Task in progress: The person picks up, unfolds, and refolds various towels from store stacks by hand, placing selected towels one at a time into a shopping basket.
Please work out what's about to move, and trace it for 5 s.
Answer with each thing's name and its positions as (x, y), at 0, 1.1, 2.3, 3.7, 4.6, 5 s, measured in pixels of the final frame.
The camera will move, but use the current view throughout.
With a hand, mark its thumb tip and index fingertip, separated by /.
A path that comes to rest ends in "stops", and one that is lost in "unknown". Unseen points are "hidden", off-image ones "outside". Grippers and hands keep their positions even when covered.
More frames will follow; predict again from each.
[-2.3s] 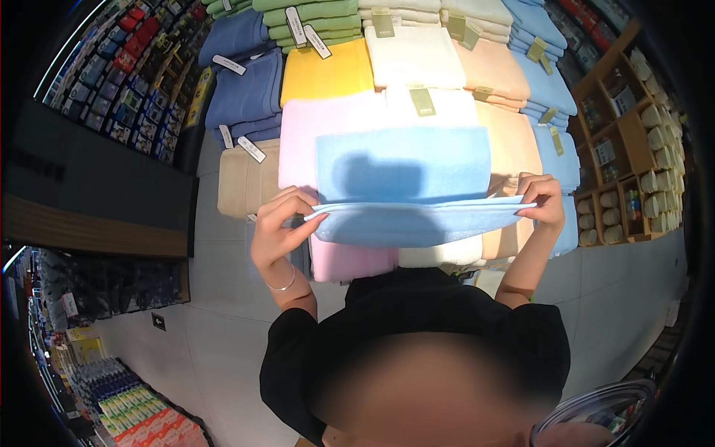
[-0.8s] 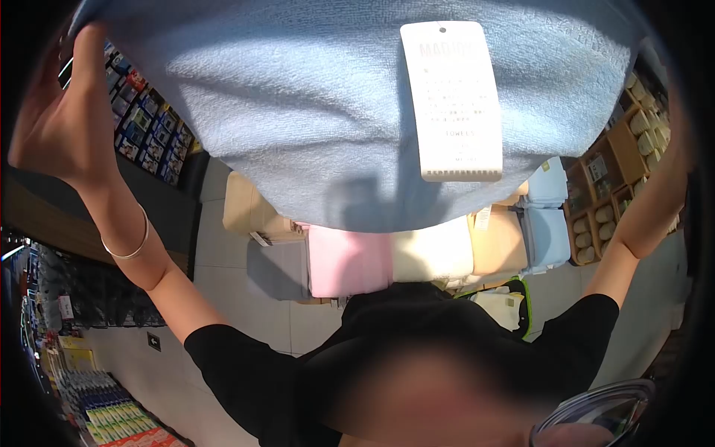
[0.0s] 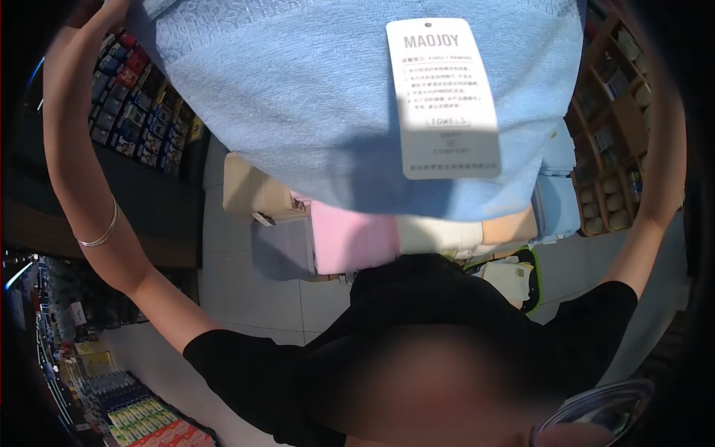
light blue towel: (363, 112) (396, 173) (396, 127) (531, 292) (529, 289) (549, 274)
left hand: (119, 5)/outside (315, 239)/(313, 234) (333, 88)/(319, 95) (459, 259)/(461, 255) (448, 217)/(452, 218) (448, 215)/(452, 218)

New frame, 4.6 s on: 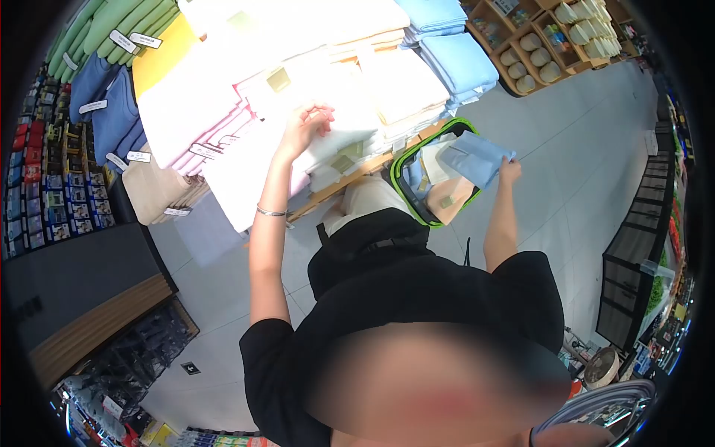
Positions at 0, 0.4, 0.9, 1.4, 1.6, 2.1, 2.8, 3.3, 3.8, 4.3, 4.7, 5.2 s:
light blue towel: (475, 158) (490, 137) (469, 150) stops
light green towel: (112, 19) (112, 19) (112, 19) (112, 19) (112, 19) (112, 19) (108, 26) (145, 57) (271, 144) (287, 170) (321, 149) (326, 136)
left hand: (326, 112)/(333, 112) (325, 110)/(332, 112) (325, 107)/(331, 109) (327, 107)/(333, 110) (323, 103)/(329, 106) (326, 116)/(331, 113) (318, 114)/(322, 115) (240, 127)/(253, 100) (258, 172)/(278, 148) (208, 237)/(219, 218) (224, 191)/(233, 177) (293, 197)/(283, 180)
right hand: (505, 157)/(511, 159) (509, 132)/(509, 135) (511, 171)/(511, 172) (467, 184)/(468, 187) (489, 125)/(491, 125) outside outside outside/(196, 3) (285, 181)/(270, 121) (383, 89)/(366, 79) (414, 90)/(403, 80) (386, 101)/(385, 97)

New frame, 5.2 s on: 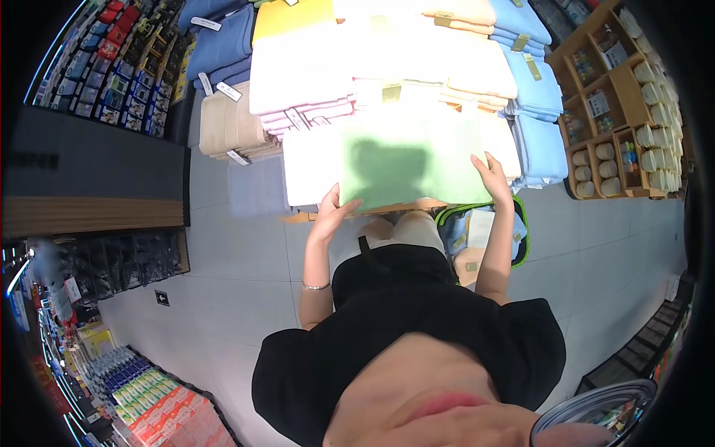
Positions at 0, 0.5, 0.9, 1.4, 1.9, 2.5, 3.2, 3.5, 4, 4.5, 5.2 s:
light green towel: (411, 162) (424, 177) (406, 143) (411, 142) (416, 140) (414, 143) (412, 148) (416, 151) (414, 148) (389, 194) (379, 178)
left hand: (360, 200)/(357, 181) (332, 237)/(324, 192) (350, 174)/(346, 162) (391, 180)/(381, 153) (401, 168)/(391, 159) (396, 163)/(393, 147) (354, 181)/(355, 170) (353, 194)/(348, 186) (337, 180)/(336, 170) (294, 193)/(294, 179) (286, 173)/(282, 161)
right hand: (472, 157)/(471, 153) (539, 182)/(537, 161) (473, 151)/(482, 137) (401, 184)/(404, 152) (428, 172)/(429, 157) (417, 166)/(424, 158) (471, 181)/(481, 179) (474, 178)/(480, 173) (485, 179)/(489, 171) (493, 181)/(504, 177) (469, 165)/(473, 162)

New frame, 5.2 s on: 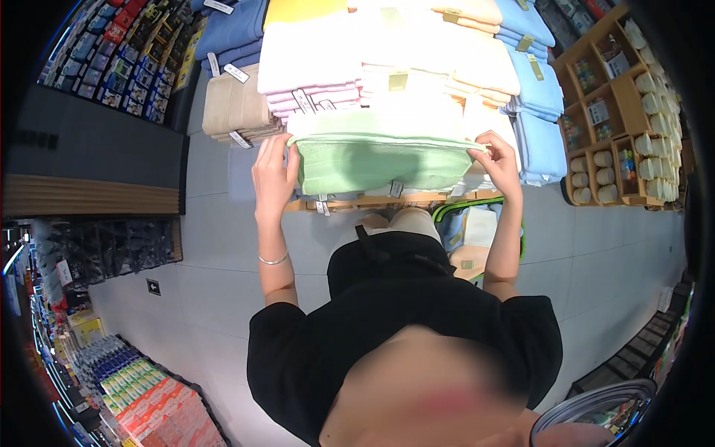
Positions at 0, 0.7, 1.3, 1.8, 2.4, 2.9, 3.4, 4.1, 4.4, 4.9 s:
light green towel: (385, 156) (460, 372) (428, 374) (372, 337) (398, 87) (391, 79) (392, 27) (383, 19) (383, 41) (381, 42)
left hand: (292, 148)/(289, 136) (287, 404)/(249, 390) (308, 370)/(308, 363) (255, 337)/(264, 329) (64, 81)/(83, 55) (309, 167)/(311, 164) (277, 39)/(274, 39) (306, 10)/(299, 14) stops
right hand: (472, 151)/(476, 150) (593, 335)/(606, 337) (548, 311)/(559, 310) (501, 316)/(521, 318) unknown

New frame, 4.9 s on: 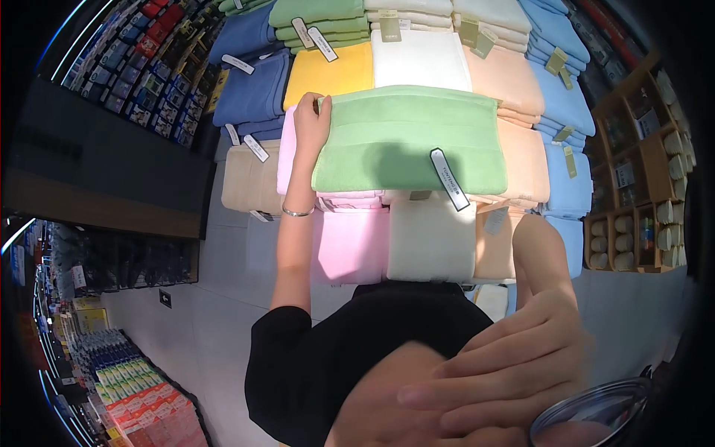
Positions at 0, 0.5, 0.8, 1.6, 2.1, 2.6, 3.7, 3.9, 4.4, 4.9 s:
light green towel: (409, 142) (409, 142) (408, 142) (412, 141) (413, 142) (415, 143) (420, 191) (418, 200) (416, 155) (427, 158)
left hand: (329, 99)/(322, 103) (329, 100)/(321, 103) (329, 101)/(321, 103) (329, 101)/(322, 103) (328, 100)/(322, 102) (333, 102)/(322, 102) (269, 176)/(249, 162) (275, 157)/(253, 141) (317, 196)/(316, 190) (338, 193)/(338, 170)
right hand: (493, 433)/(458, 405) (439, 443)/(403, 420) outside/(456, 410) outside/(425, 427) (492, 419)/(462, 401) (593, 216)/(586, 208) (575, 179)/(578, 167) (572, 145)/(572, 145) (516, 154)/(518, 143) (514, 163)/(506, 149)

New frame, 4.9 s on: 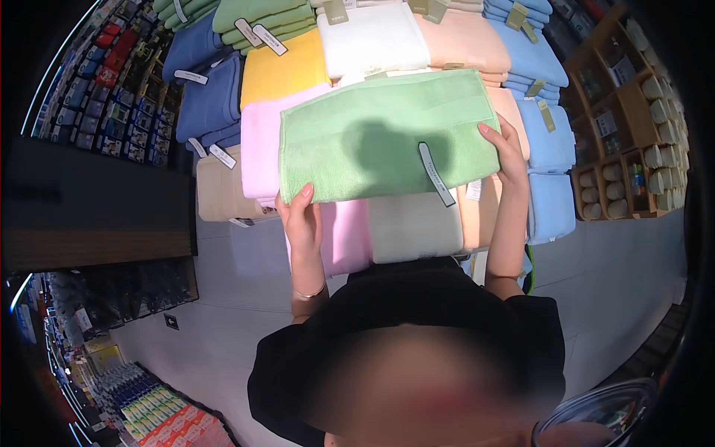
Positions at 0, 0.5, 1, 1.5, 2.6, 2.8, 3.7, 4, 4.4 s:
light green towel: (389, 134) (616, 252) (555, 292) (562, 285) (534, 265) (515, 269) (489, 275) (488, 278) (503, 262)
left hand: (302, 188)/(298, 164) (466, 235)/(478, 223) (453, 220)/(460, 218) stops
right hand: (484, 124)/(474, 111) (635, 322)/(643, 299) (570, 308)/(569, 313) (561, 310)/(560, 310) (532, 283)/(536, 282) (518, 289)/(521, 285) (498, 286)/(501, 282) (502, 284)/(507, 281) (564, 267)/(567, 273)

